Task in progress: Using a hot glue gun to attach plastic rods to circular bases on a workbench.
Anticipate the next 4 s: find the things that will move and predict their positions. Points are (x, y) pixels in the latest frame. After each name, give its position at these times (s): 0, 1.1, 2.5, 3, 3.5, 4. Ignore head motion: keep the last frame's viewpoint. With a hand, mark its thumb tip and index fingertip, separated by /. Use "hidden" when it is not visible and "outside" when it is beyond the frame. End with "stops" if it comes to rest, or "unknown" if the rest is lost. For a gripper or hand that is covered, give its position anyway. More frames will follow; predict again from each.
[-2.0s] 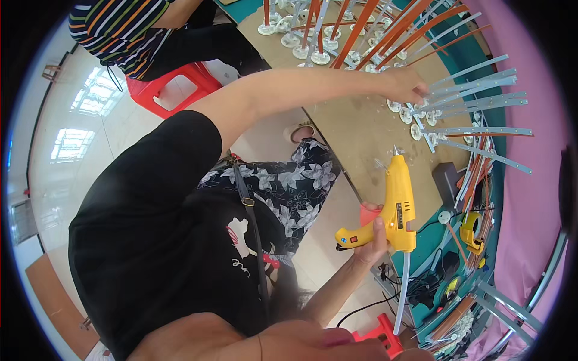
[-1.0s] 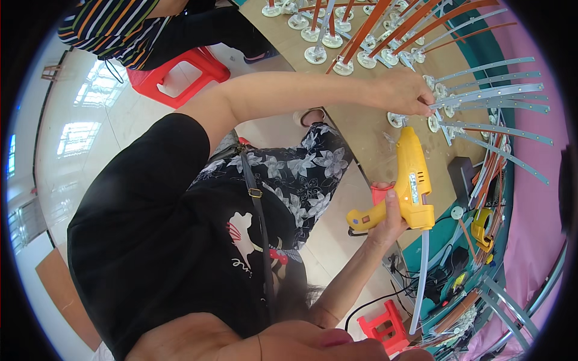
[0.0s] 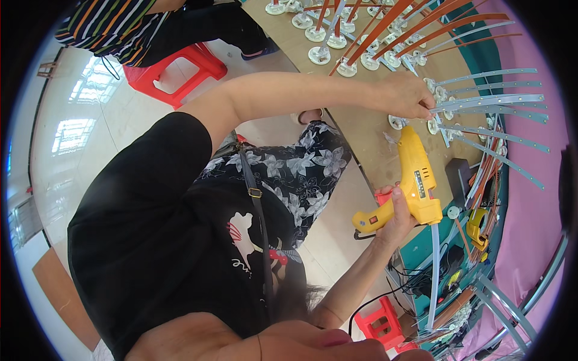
yellow hot glue gun: (416, 181) (416, 182) (411, 193) (407, 191) (406, 186) hidden
grey and brown rod on white round base: (470, 104) (469, 99) (461, 90) (465, 108) stops
left hand: (428, 121)/(423, 115) (427, 121)/(424, 114) (420, 116)/(422, 113) (417, 122)/(421, 120) stops
right hand: (397, 188)/(413, 183) (397, 186)/(409, 183) (393, 199)/(405, 192) (386, 198)/(395, 192) (388, 193)/(397, 189) unknown

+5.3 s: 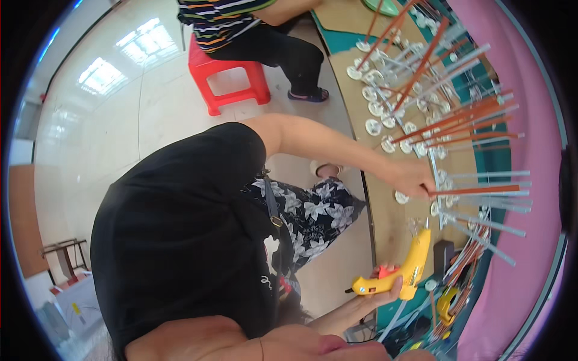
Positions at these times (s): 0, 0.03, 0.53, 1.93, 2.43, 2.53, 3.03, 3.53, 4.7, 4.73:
yellow hot glue gun: (411, 268) (413, 265) (410, 257) (407, 255) (406, 255) (405, 256) (407, 261) (399, 247) (403, 245) (403, 245)
grey and brown rod on white round base: (462, 191) (464, 185) (349, 20) (351, 20) (351, 20) (351, 20) hidden hidden hidden hidden
grey and brown rod on white round base: (487, 183) (487, 183) (487, 183) (487, 183) (490, 175) (490, 176) (470, 186) (463, 184) stops
left hand: (425, 200)/(431, 200) (423, 198)/(428, 198) (340, 56)/(344, 52) (336, 131)/(337, 129) (458, 190)/(462, 168) (458, 190)/(460, 173) (440, 193)/(440, 187) (431, 194)/(431, 190) stops
right hand: (400, 277)/(401, 264) (401, 276)/(401, 263) (403, 268)/(399, 253) (399, 271)/(395, 254) (395, 268)/(394, 250) (394, 269)/(393, 251) (393, 267)/(399, 257) (382, 251)/(389, 246) (386, 248)/(397, 246) (386, 248)/(397, 245)

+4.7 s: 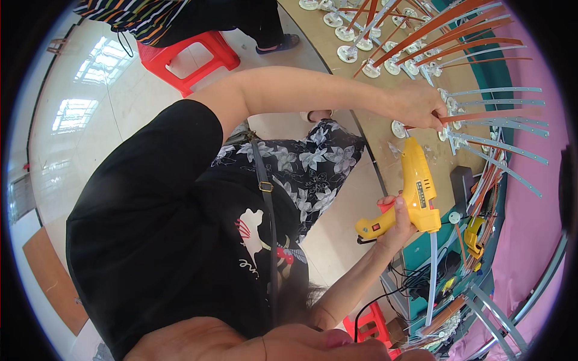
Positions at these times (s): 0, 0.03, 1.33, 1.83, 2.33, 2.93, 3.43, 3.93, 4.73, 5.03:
yellow hot glue gun: (417, 190) (417, 190) (411, 190) (408, 181) (410, 178) (409, 180) (413, 178) (431, 196) (424, 197) (425, 195)
grey and brown rod on white round base: (472, 116) (473, 117) (467, 116) (463, 103) (462, 103) (462, 99) (462, 99) (455, 87) (466, 136) (373, 15)
left hand: (440, 128)/(438, 126) (440, 128)/(438, 126) (427, 122)/(433, 119) (423, 117)/(428, 113) (425, 118)/(430, 114) (422, 115)/(428, 113) (421, 116)/(428, 112) (415, 110)/(420, 107) (375, 126)/(388, 112) (340, 103)/(345, 82)
right hand: (399, 197)/(411, 191) (399, 197)/(411, 191) (393, 199)/(402, 191) (390, 191)/(401, 182) (391, 189)/(402, 182) (392, 189)/(407, 182) (400, 189)/(410, 180) (425, 212)/(418, 196) (422, 207)/(414, 191) (422, 206)/(414, 191)

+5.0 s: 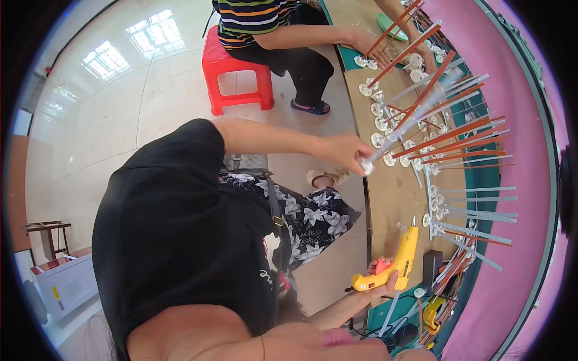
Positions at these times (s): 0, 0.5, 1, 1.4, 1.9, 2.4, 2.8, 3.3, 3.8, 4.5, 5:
grey and brown rod on white round base: (411, 119) (379, 32) (390, 38) hidden hidden hidden hidden hidden hidden hidden hidden
grey and brown rod on white round base: (475, 190) (475, 190) (475, 190) (475, 190) (482, 186) (474, 178) (468, 195) (453, 201) stops
left hand: (361, 175)/(369, 161) (360, 78)/(359, 65) (362, 81)/(362, 65) (342, 89)/(346, 76) (452, 203)/(457, 192) (454, 187)/(452, 183) (438, 212)/(439, 202) (423, 214)/(422, 210) stops
right hand: (398, 272)/(394, 260) (398, 269)/(393, 258) (397, 272)/(392, 259) (397, 273)/(391, 260) (393, 276)/(390, 261) (390, 278)/(387, 262) (390, 280)/(394, 268) (380, 264)/(387, 259) (382, 260)/(390, 258) (386, 260)/(394, 258) (391, 261)/(393, 258)

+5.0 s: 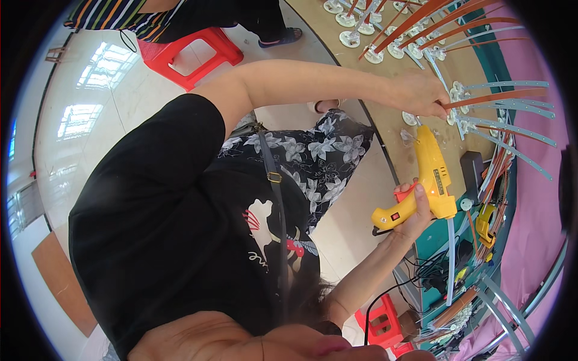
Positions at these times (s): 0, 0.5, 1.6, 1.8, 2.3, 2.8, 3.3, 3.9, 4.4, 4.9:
yellow hot glue gun: (433, 177) (436, 193) (419, 177) (422, 174) (425, 170) (425, 171) (424, 172) (423, 170) (424, 171) (441, 190)
grey and brown rod on white round base: (479, 99) (475, 94) (470, 93) (469, 94) (467, 93) (467, 92) (465, 89) (464, 87) (448, 61) (423, 31)
left hand: (443, 118)/(441, 114) (439, 116)/(437, 111) (427, 108)/(432, 105) stops
right hand: (419, 184)/(423, 178) (420, 202)/(425, 190) (402, 188)/(409, 179) (405, 185)/(409, 178) (409, 182)/(411, 176) (408, 182)/(411, 177) (409, 183)/(415, 176) (408, 182)/(413, 175) (411, 182)/(415, 175) (434, 206)/(428, 189)

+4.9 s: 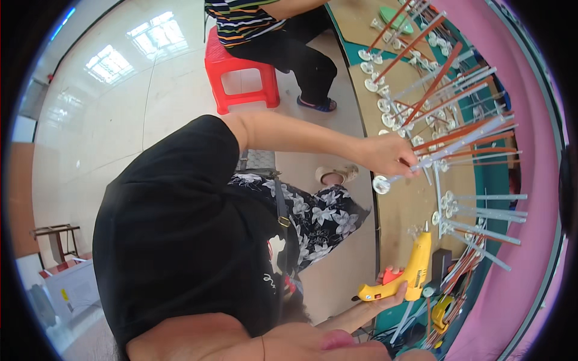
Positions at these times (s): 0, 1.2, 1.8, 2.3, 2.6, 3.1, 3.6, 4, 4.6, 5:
yellow hot glue gun: (415, 270) (410, 264) (409, 264) (408, 263) (409, 262) (407, 263) (407, 264) stops
grey and brown rod on white round base: (444, 152) (386, 9) (388, 10) hidden hidden hidden hidden hidden hidden hidden
grey and brown rod on white round base: (479, 155) (479, 155) (479, 155) (479, 155) (479, 155) (479, 155) (484, 140) (482, 147) (485, 195) (468, 219)
left hand: (409, 176)/(414, 174) (378, 24)/(375, 22) (375, 31)/(374, 22) (366, 135)/(370, 133) (452, 197)/(455, 197) (482, 178)/(490, 168) (477, 171)/(483, 151) (475, 177)/(481, 158) (469, 200)/(479, 177) (453, 195)/(461, 194)
right hand: (406, 281)/(404, 267) (405, 278)/(400, 263) (404, 278)/(400, 264) (403, 278)/(398, 262) (401, 278)/(397, 260) (400, 279)/(401, 258) (399, 279)/(401, 258) (397, 281)/(399, 259) (394, 281)/(392, 260) (395, 281)/(392, 261)

